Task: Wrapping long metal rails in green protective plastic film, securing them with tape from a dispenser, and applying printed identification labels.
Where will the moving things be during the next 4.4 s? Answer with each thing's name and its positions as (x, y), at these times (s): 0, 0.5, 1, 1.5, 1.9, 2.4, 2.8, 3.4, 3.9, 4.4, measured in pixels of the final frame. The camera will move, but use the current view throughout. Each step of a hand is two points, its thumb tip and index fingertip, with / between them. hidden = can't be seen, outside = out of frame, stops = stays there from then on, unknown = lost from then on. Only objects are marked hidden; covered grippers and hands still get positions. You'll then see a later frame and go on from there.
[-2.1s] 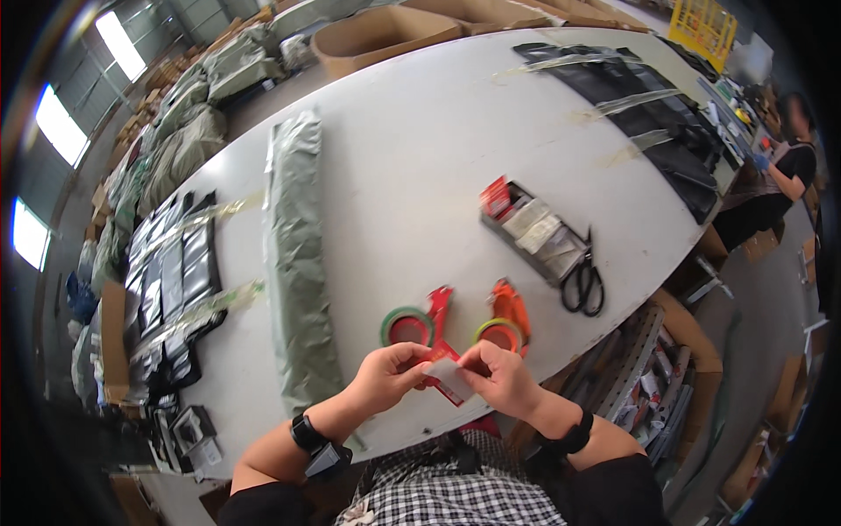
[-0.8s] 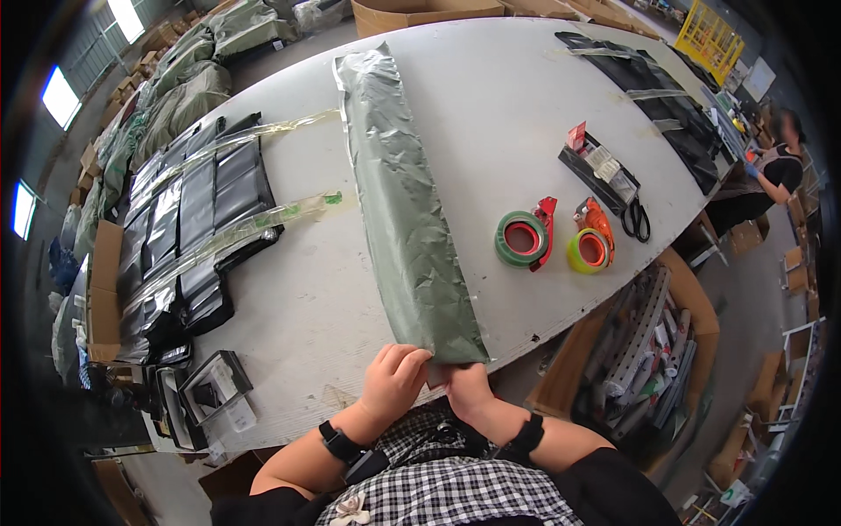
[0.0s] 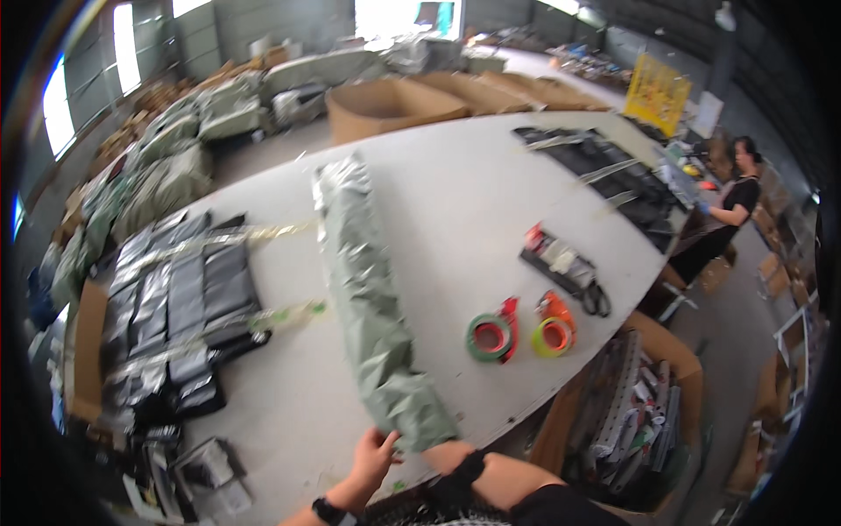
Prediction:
long parcel in green plastic film: (368, 302) (362, 300) (367, 303) (371, 310) (381, 320) (374, 316) (365, 286) (393, 369) (399, 378) (401, 375)
red dispenser with green tape: (494, 334) (494, 334) (494, 334) (494, 334) (494, 334) (494, 334) (494, 334) (494, 334) (476, 344) (495, 479)
left hand: (397, 431)/(393, 435) (402, 447)/(400, 456) (396, 448)/(399, 452) (402, 459)/(405, 464) (362, 463)/(355, 462) (368, 439)/(374, 433) (354, 371)/(357, 381) (454, 525)/(457, 517) (467, 511)/(467, 494) (455, 513)/(463, 502)
right hand: (448, 412)/(463, 408) (437, 409)/(449, 402) (417, 419)/(425, 408) (402, 443)/(402, 431) (492, 470)/(491, 461) (457, 420)/(455, 423) (408, 356)/(417, 359) (473, 477)/(479, 481) (484, 367)/(482, 355) (524, 454)/(507, 448)

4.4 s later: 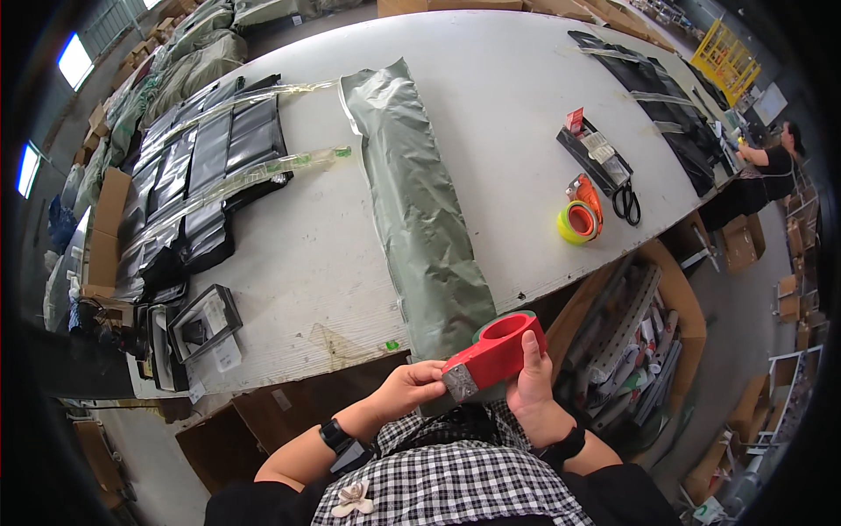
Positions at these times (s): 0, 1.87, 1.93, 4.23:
long parcel in green plastic film: (420, 224) (423, 231) (426, 230) (429, 246)
red dispenser with green tape: (497, 352) (505, 365) (516, 362) (484, 404)
left hand: (445, 389)/(457, 379) (457, 381)/(466, 380) (447, 380)/(456, 379) (477, 342)/(516, 315)
right hand: (531, 332)/(515, 325) (557, 351)/(534, 352) (563, 345)/(540, 344) (509, 397)/(483, 387)

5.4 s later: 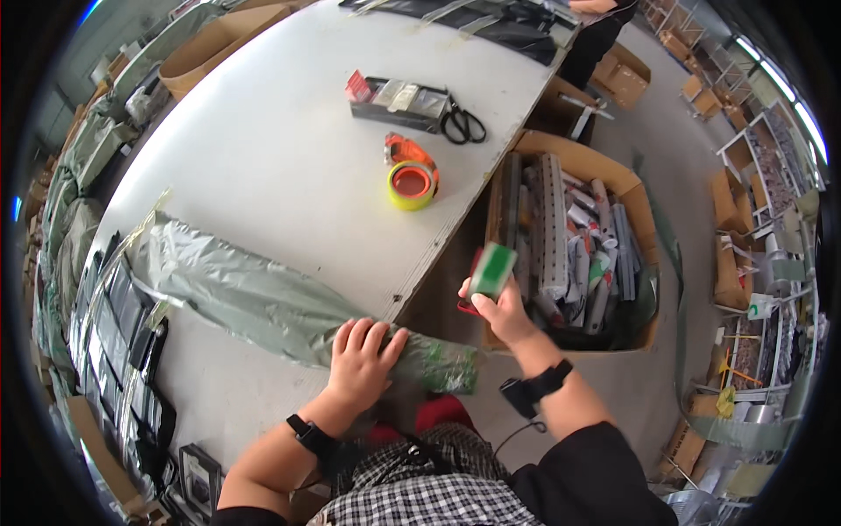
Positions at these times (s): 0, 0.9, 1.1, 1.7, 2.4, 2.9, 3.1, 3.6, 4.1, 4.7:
long parcel in green plastic film: (289, 313) (274, 313) (282, 328) (281, 339) (288, 353) (278, 351) (288, 337) (288, 352) (293, 363) (280, 337)
red dispenser with green tape: (488, 275) (320, 237) stops
left hand: (391, 375)/(406, 328) (166, 269)/(181, 286) (165, 323)/(173, 316) (381, 481)/(375, 464) (313, 446)/(319, 445) (317, 460)/(312, 454) (343, 453)/(350, 446) (349, 466)/(340, 462) (385, 498)/(376, 500) (392, 438)/(380, 434)
right hand: (471, 303)/(467, 278) (487, 336)/(471, 346) (533, 300)/(526, 308) (321, 371)/(306, 361) (380, 417)/(365, 421) (379, 418)/(370, 417) (401, 415)/(388, 414) (402, 407)/(401, 395) (439, 450)/(429, 445) (387, 325)/(399, 315)

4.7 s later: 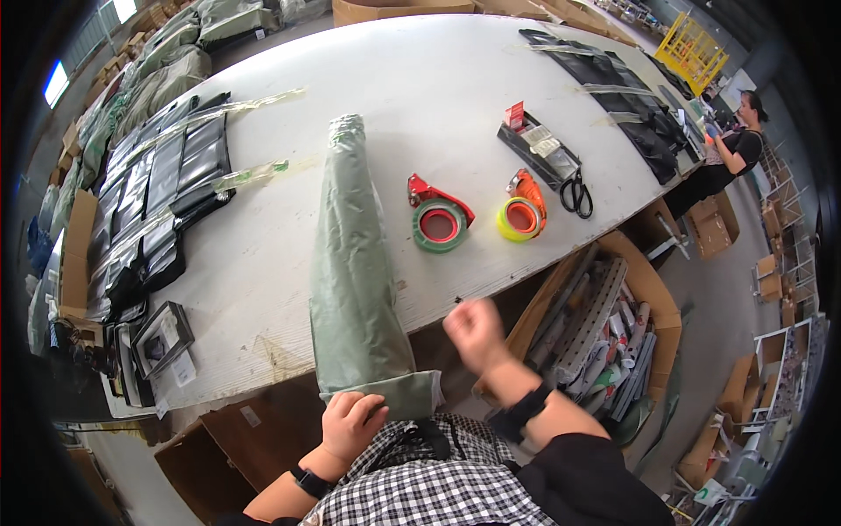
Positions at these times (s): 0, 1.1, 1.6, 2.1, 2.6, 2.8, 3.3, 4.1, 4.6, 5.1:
long parcel in green plastic film: (355, 270) (361, 268) (370, 274) (374, 265) (421, 263) (404, 250) (400, 251) (401, 260) (389, 259) (382, 251)
orange dispenser with yellow tape: (522, 209) (396, 400) (438, 366) (429, 353) (415, 377) (406, 391) (423, 394) (561, 351) (565, 332) (560, 251)
left hand: (386, 411)/(382, 401) (361, 393)/(379, 390) (366, 377)/(377, 380) (362, 376)/(415, 367) (445, 341)/(488, 353) (428, 335)/(485, 321) (428, 342)/(477, 320) (434, 344)/(475, 329) (439, 341)/(468, 330) (489, 414)/(479, 399)
right hand: (447, 318)/(459, 317) (443, 398)/(415, 376) (437, 373)/(435, 348) (413, 359)/(427, 346) (433, 370)/(441, 361) (375, 423)/(397, 391) (451, 386)/(427, 374) (615, 356)/(575, 324) (516, 342)/(557, 315) (545, 277)/(548, 258)

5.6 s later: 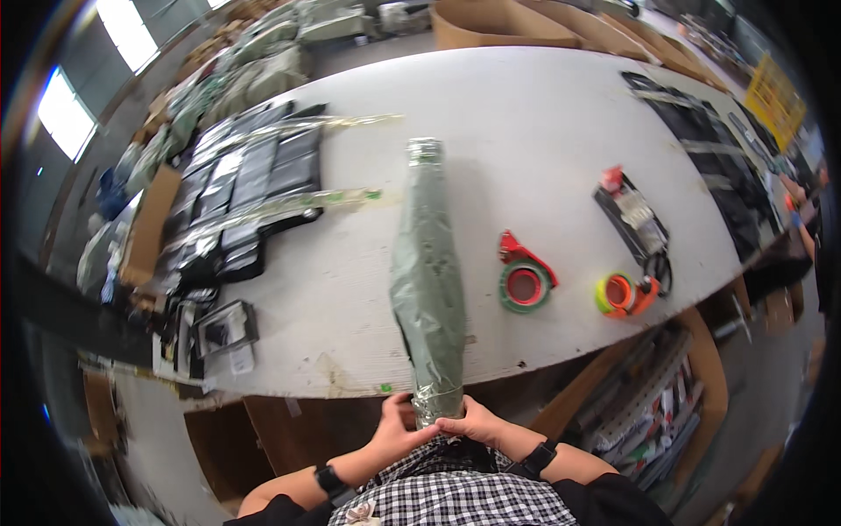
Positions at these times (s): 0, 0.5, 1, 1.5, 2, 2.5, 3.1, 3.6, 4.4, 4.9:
white printed label: (240, 360) (240, 360) (245, 357) (254, 360) (247, 375) (372, 365) (458, 368) (445, 358) (484, 353) (449, 274)
white label backing paper: hidden hidden hidden hidden hidden hidden hidden hidden (333, 388) (256, 384)
left hand: (436, 427)/(414, 400) (298, 389)/(287, 380) (260, 364)/(256, 364) (258, 363)/(258, 364) (248, 413)/(241, 405) (347, 404)/(345, 386) (412, 410)/(413, 407) (442, 394)/(432, 391) (312, 416)/(306, 415) (319, 393)/(313, 391)
right hand: (436, 418)/(440, 405) (447, 421)/(469, 413) (289, 382)/(284, 371) (286, 385)/(267, 366) (285, 392)/(275, 372) (381, 391)/(376, 376) (459, 394)/(445, 380) (449, 414)/(446, 389) (524, 348)/(514, 346) (460, 298)/(450, 283)

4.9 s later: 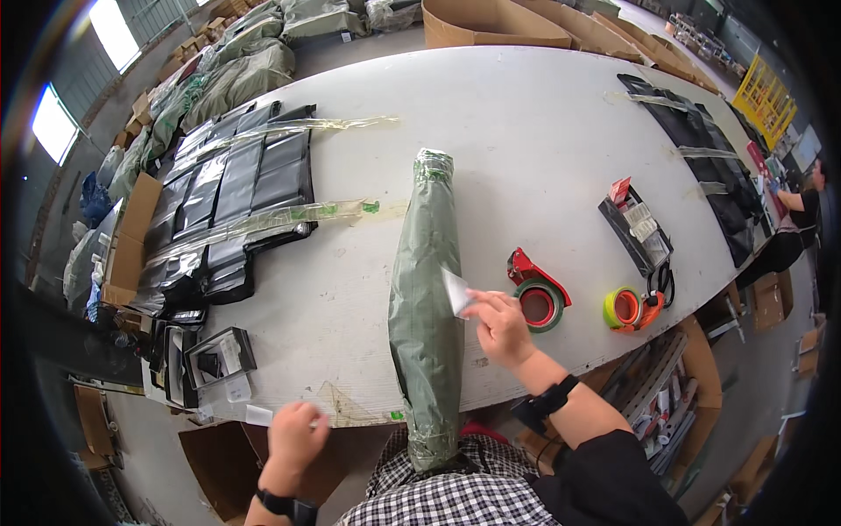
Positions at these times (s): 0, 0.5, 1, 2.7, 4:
left hand: (326, 421)/(319, 419) (454, 360)/(442, 313) (437, 412)/(420, 374) (456, 400)/(475, 372) (455, 404)/(471, 379)
right hand: (473, 321)/(461, 304) (417, 374)/(420, 324) (414, 441)/(445, 400) (579, 420)/(587, 410) (571, 406)/(583, 405)

